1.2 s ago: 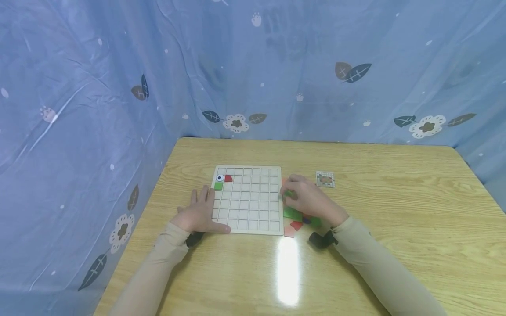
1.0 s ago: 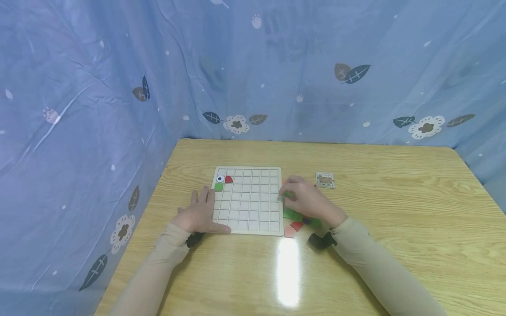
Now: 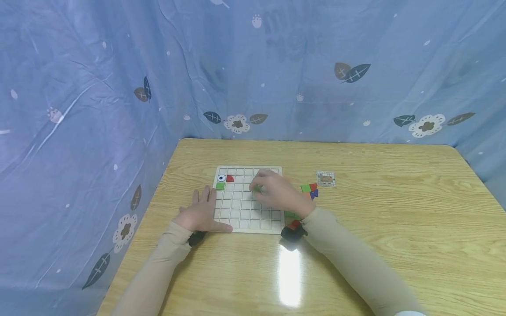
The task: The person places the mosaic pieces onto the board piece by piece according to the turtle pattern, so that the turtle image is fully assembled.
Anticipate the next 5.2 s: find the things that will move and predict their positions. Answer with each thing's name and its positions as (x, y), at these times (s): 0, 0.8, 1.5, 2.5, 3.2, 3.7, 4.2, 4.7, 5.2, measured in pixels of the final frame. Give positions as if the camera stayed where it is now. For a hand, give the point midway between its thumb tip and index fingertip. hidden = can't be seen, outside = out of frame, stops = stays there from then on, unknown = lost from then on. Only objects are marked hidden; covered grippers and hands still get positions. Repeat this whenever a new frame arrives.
green square tile: (258, 189) (243, 186) (228, 186) stops
right hand: (254, 194) (239, 190) (223, 191) (226, 189) (226, 188) (233, 190) (241, 190) (255, 191) (271, 190)

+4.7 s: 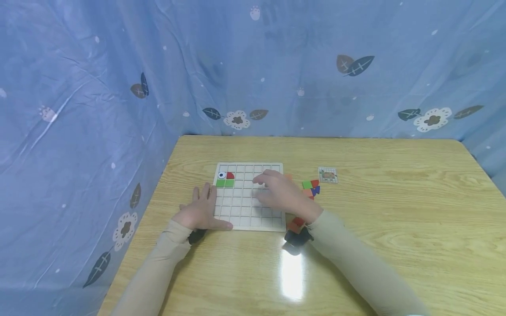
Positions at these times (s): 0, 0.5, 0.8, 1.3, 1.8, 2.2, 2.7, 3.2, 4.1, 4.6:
green square tile: (307, 184) hidden hidden hidden (306, 180) (306, 180) (304, 181) (303, 182) (284, 188) (268, 190)
right hand: (255, 189) (272, 188) (290, 179) (300, 180) (305, 181) (302, 181) (302, 184) (300, 186) (279, 193) (264, 195)

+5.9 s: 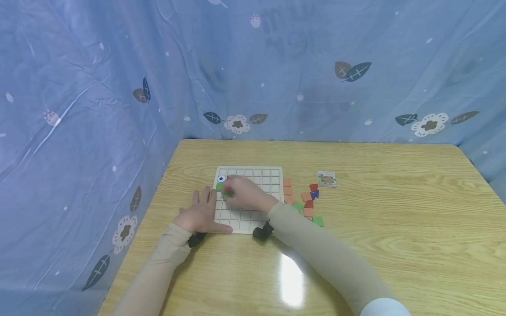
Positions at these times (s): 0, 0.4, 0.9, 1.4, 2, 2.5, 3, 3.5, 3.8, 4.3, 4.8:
right hand: (225, 198) (224, 198) (225, 199) (227, 198) (239, 197) (260, 190) (282, 187) (306, 183) (313, 184) (314, 190) (312, 191)

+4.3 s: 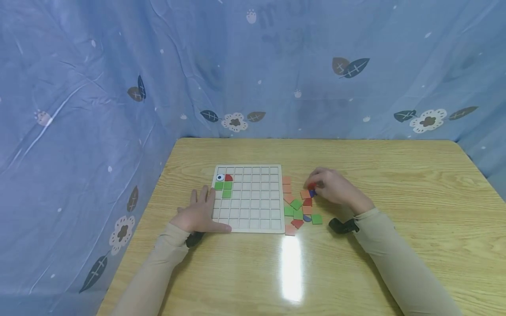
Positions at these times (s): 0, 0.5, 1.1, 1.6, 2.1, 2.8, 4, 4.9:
red quarter-circle tile: (311, 186) (310, 186) (310, 184) (308, 185) (306, 185) (302, 186) (253, 199) (224, 200)
right hand: (313, 188) (311, 190) (309, 188) (305, 191) (304, 188) (299, 188) (249, 202) (219, 203)

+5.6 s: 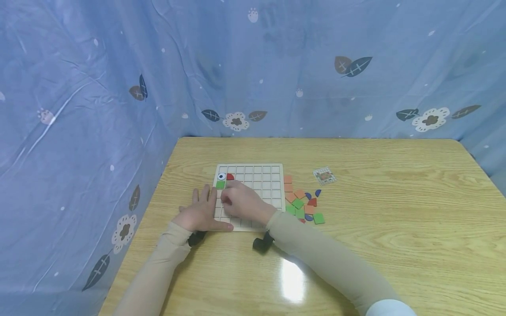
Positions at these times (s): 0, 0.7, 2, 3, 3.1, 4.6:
right hand: (225, 206) (226, 206) (268, 182) (285, 175) (285, 175) (288, 182)

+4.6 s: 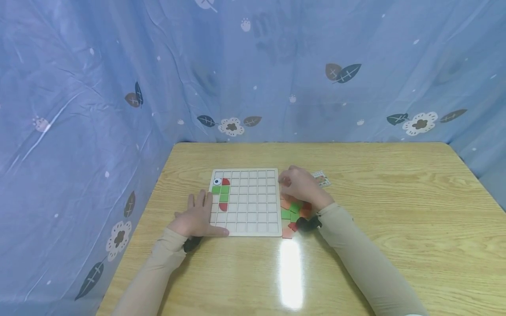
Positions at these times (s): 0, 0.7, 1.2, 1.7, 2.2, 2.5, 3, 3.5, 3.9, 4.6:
orange square tile: (285, 182) (273, 188) (267, 191) (261, 195) (259, 197) (257, 198) (253, 202) (247, 197) (239, 196) (234, 195)
right hand: (283, 186) (268, 192) (263, 196) (257, 199) (254, 201) (253, 203) (247, 206) (242, 203) (234, 202) (232, 201)

